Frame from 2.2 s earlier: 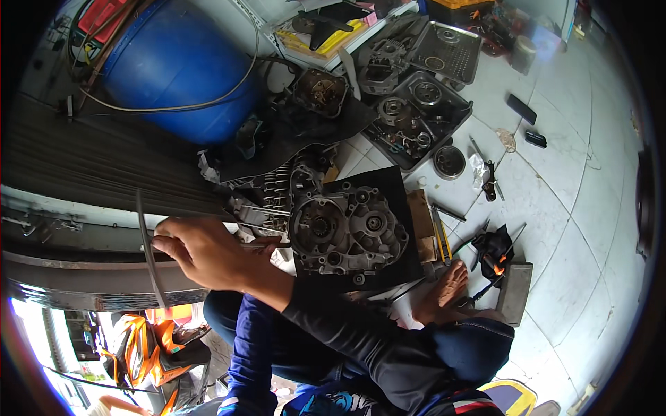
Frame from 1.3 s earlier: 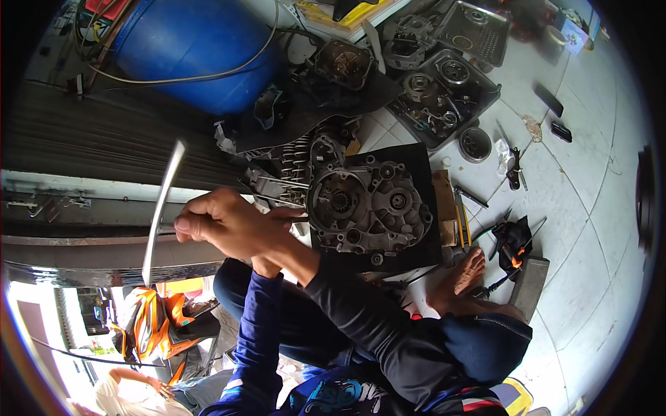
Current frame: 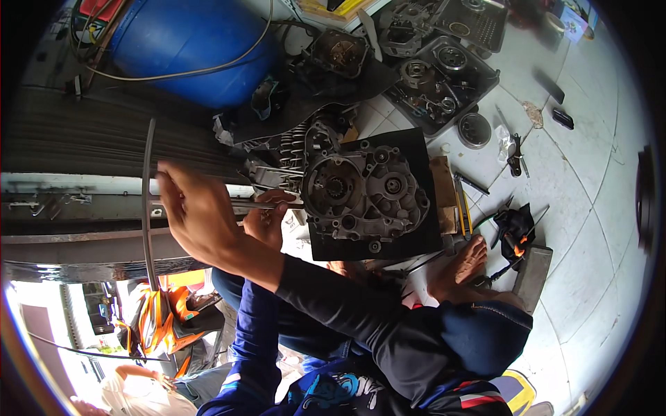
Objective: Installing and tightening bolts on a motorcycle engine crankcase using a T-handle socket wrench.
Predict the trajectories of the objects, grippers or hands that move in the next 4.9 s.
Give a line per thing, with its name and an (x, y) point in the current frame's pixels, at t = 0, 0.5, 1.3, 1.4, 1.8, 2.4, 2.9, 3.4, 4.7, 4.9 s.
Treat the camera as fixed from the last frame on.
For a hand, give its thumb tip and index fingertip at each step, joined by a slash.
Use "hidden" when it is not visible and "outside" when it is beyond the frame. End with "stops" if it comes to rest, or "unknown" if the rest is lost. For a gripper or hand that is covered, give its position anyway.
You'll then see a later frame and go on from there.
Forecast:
steel T-handle socket wrench: (234, 205) (184, 201) (172, 171) (185, 162) (207, 221) (255, 234) (266, 231) hidden (272, 235) (270, 237)
left hand: (285, 203)/(283, 196) (301, 210)/(298, 201) (305, 206)/(303, 178) (319, 207)/(313, 173) (316, 205)/(309, 192) (311, 196)/(312, 189) (309, 196)/(309, 191) (317, 199)/(314, 204) (324, 203)/(323, 198) (323, 205)/(321, 204)
right hand: (158, 183)/(168, 187) (151, 188)/(149, 175) (163, 158)/(157, 165) (175, 144)/(163, 145) (142, 157)/(176, 190) (116, 165)/(175, 214) (137, 158)/(196, 213) unknown

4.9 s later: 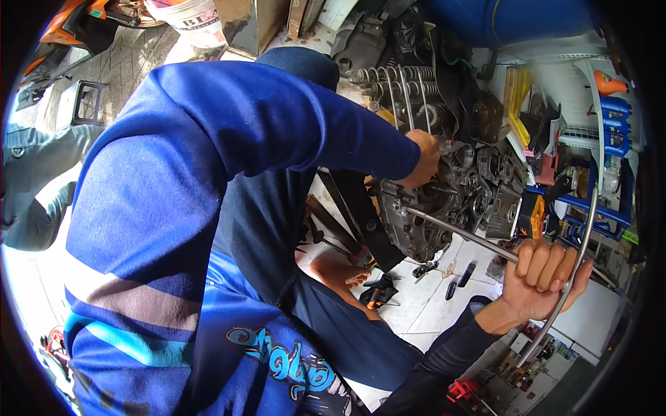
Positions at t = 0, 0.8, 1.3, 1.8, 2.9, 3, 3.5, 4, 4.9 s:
steel T-handle socket wrench: (487, 245) (503, 256) (525, 292) (530, 310) (502, 271) (495, 259) (487, 253) (508, 263) (507, 196)
left hand: (403, 170)/(399, 164) (411, 167)/(401, 161) (418, 165)/(398, 163) (402, 163)/(401, 151) (400, 161)/(402, 153) (397, 163)/(401, 155) (401, 170)/(396, 165) (393, 175)/(386, 171) (408, 153)/(423, 158)
right hand: (592, 256)/(556, 290) (603, 271)/(567, 303) (604, 337)/(573, 358) unknown

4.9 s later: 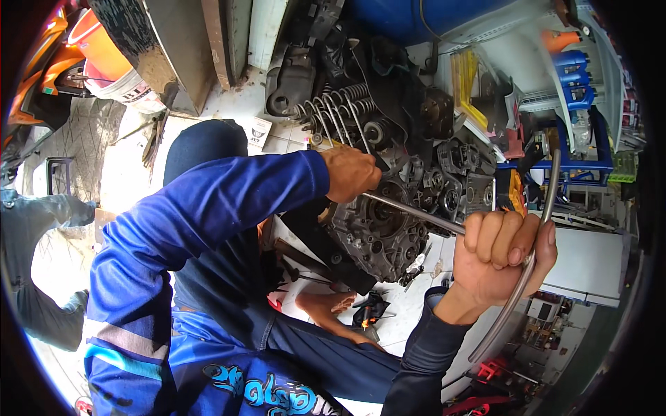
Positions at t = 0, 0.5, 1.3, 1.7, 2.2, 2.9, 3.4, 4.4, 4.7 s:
steel T-handle socket wrench: (442, 224) (452, 225) (442, 207) (434, 201) (445, 204) (443, 208) (442, 207) (449, 210) (453, 195)
left hand: (351, 185)/(368, 184) (356, 188)/(360, 183) (349, 185)/(356, 187) (344, 190)/(353, 189) (349, 192)/(357, 191) (346, 193)/(354, 197) (354, 191)/(359, 200) (360, 188)/(358, 194) (342, 192)/(344, 196)
right hand: (553, 226)/(518, 260) (514, 224)/(501, 212) (579, 191)/(535, 219) (516, 174)/(508, 146) (581, 185)/(549, 204) (560, 230)/(533, 215) (559, 247)/(542, 207) (567, 250)/(558, 199) (517, 231)/(533, 175)

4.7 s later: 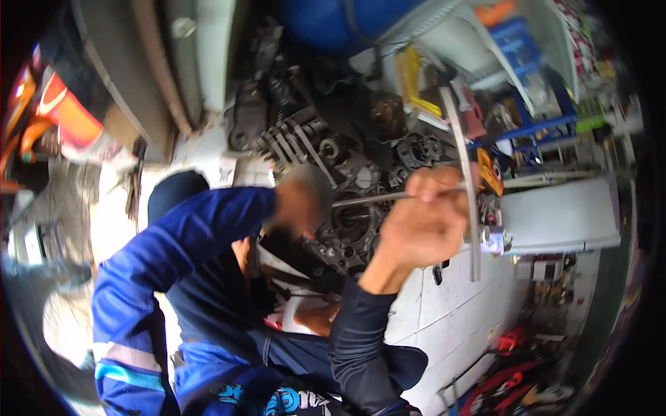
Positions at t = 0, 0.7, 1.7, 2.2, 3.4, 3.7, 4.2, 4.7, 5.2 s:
steel T-handle socket wrench: (395, 196) (365, 166) (339, 164) (375, 165) (397, 208) (398, 210) (395, 209) (412, 218) (459, 265)
left hand: (310, 211)/(313, 214) (311, 190)/(312, 195) (302, 185)/(308, 192) (302, 199)/(313, 204) (316, 212)/(320, 212) (313, 215)/(323, 211) (316, 212)/(323, 212) (314, 207)/(320, 209) (315, 207)/(318, 200)
right hand: (462, 213)/(470, 160) (462, 212)/(430, 194) (463, 155)/(398, 184) (476, 202)/(427, 172) (506, 209)/(468, 191) (476, 218)/(495, 178) (503, 227)/(483, 169) (505, 218)/(494, 236) (541, 274)/(518, 297)

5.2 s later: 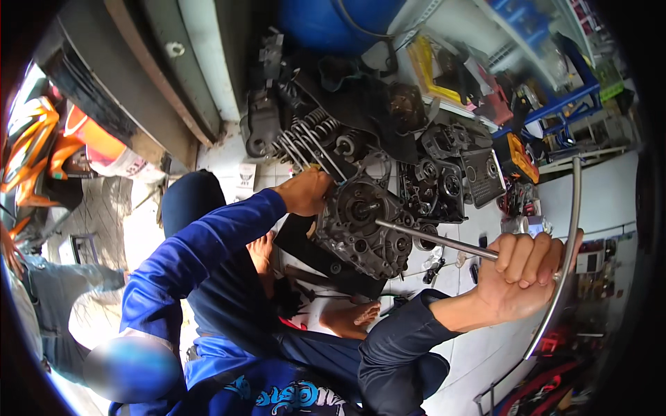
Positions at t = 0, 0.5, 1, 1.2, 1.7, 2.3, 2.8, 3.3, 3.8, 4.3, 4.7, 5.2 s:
steel T-handle socket wrench: (463, 246) (483, 270) (498, 280) (502, 282) (507, 286) (522, 295) (524, 296) (522, 298) (506, 295) (494, 295) (493, 296) (494, 290)
left hand: (323, 202)/(326, 195) (315, 202)/(317, 195) (320, 203)/(313, 196) (316, 197)/(310, 196) (319, 191)/(313, 195) (308, 203)/(308, 196) (308, 189)/(295, 185) (301, 196)/(302, 189) (311, 192)/(296, 190) (317, 198)/(306, 196) (314, 202)/(311, 192) (305, 205)/(305, 195)
right hand: (568, 252)/(541, 284) (571, 280)/(543, 308) (563, 300)/(552, 296) (560, 295)/(541, 314) (559, 297)/(540, 316) (558, 301)/(557, 294) (561, 302)/(559, 295) (567, 299)/(548, 315) (562, 309)/(543, 325) (565, 321)/(542, 334) (564, 321)/(542, 335) (564, 311)/(545, 324)

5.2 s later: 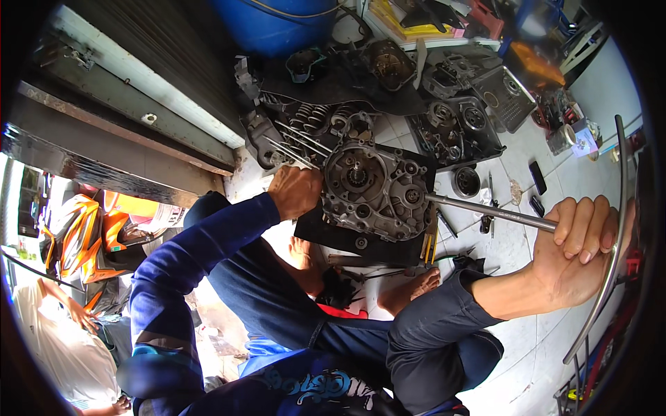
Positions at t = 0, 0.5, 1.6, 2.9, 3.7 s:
steel T-handle socket wrench: (515, 216) (511, 218) (518, 219) (529, 223) (520, 225)
left hand: (309, 193)/(306, 184) (314, 189)/(312, 175) (311, 186)/(309, 179) (309, 184)/(318, 173) (316, 185)/(315, 177)
right hand: (626, 219)/(603, 249) (621, 226)/(608, 225) (626, 220)/(600, 253) (630, 219)/(599, 249) (627, 211)/(599, 247)

